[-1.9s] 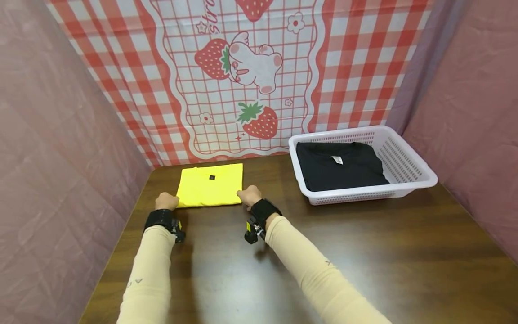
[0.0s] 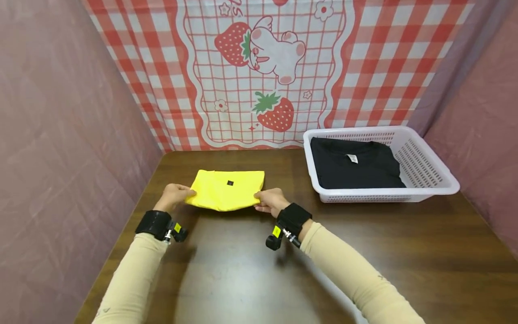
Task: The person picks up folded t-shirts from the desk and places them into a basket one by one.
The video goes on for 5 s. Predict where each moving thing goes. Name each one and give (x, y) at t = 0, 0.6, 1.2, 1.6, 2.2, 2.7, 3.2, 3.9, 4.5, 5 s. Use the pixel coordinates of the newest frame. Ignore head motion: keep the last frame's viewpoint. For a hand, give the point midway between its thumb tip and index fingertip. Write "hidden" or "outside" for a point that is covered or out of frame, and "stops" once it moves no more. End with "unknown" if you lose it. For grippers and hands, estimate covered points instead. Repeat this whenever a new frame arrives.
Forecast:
folded yellow t-shirt: (227, 190) (231, 204) (231, 205) (232, 205) (261, 223) (301, 246) (302, 247) (301, 246) (310, 243) (333, 210)
left hand: (200, 193) (202, 218) (204, 204) (206, 203) (233, 215) (265, 239) (265, 243) (267, 242) (271, 232) (290, 197)
right hand: (260, 196) (271, 218) (270, 201) (270, 201) (299, 220) (341, 244) (345, 242) (342, 238) (352, 236) (379, 203)

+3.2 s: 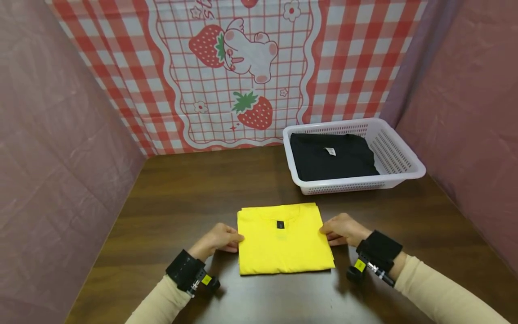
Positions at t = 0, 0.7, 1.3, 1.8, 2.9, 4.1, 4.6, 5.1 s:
folded yellow t-shirt: (283, 238) (283, 238) (289, 234) (307, 200) (343, 147) (335, 159) (336, 160) (331, 159)
left hand: (249, 238) (251, 237) (253, 226) (268, 191) (313, 145) (309, 152) (312, 151) (317, 171)
right hand: (324, 231) (321, 228) (329, 225) (351, 191) (383, 134) (372, 144) (364, 152) (345, 172)

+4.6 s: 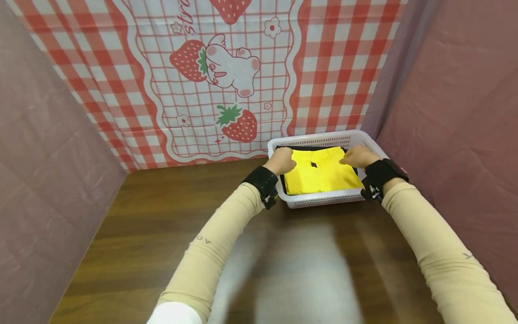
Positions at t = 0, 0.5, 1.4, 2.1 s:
left hand: (297, 162) (301, 182) (302, 178) (267, 184)
right hand: (346, 163) (329, 182) (331, 180) (315, 185)

